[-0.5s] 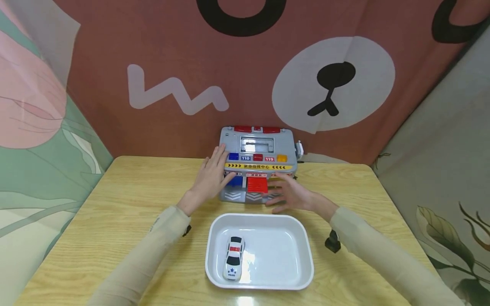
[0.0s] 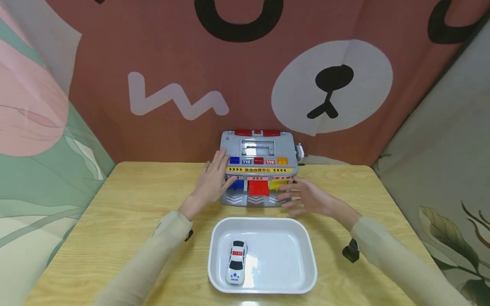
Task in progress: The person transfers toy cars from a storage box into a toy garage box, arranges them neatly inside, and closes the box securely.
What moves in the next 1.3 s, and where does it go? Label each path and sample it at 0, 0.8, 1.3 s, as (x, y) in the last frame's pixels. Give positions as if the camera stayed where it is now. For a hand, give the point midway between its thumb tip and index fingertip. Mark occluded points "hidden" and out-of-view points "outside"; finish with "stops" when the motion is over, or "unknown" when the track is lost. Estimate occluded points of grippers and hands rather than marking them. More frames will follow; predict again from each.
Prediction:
right hand: (288, 185) (279, 174) (259, 168)

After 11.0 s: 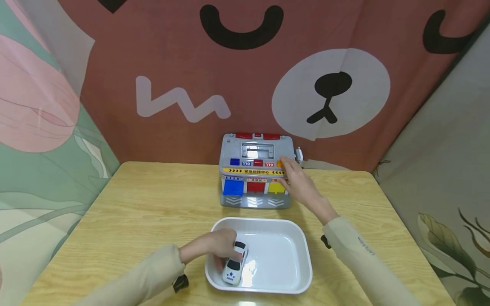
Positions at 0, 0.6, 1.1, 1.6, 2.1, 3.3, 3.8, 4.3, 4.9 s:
white toy police car: (235, 262) (239, 259) (243, 257) (248, 251) (245, 240) (210, 221) (204, 215) (206, 207) (212, 205)
left hand: (239, 257) (243, 256) (248, 257) (250, 251) (249, 240) (209, 222) (204, 217) (204, 208) (210, 207)

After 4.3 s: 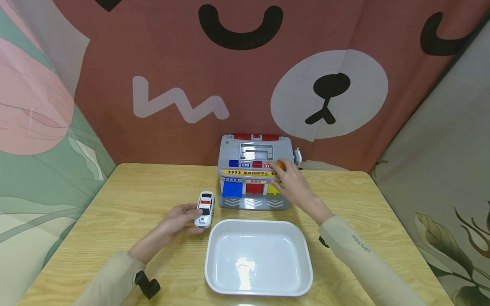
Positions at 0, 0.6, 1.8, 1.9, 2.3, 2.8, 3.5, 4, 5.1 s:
white toy police car: (204, 209) (210, 207) (232, 204) (231, 204) (232, 201) (234, 200) hidden hidden hidden
left hand: (203, 210) (208, 209) (230, 206) (230, 205) (230, 206) (234, 207) (228, 194) (229, 186) (216, 186)

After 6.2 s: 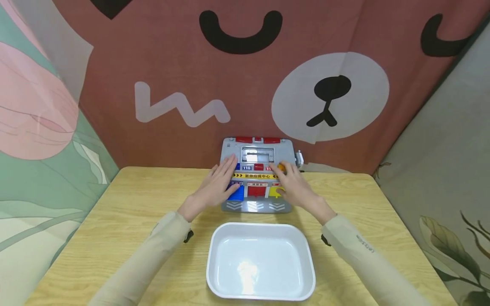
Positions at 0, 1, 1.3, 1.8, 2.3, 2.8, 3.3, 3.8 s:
left hand: (241, 172) (245, 178) (246, 179) (246, 176) (246, 175) (246, 175) (246, 175) (251, 176)

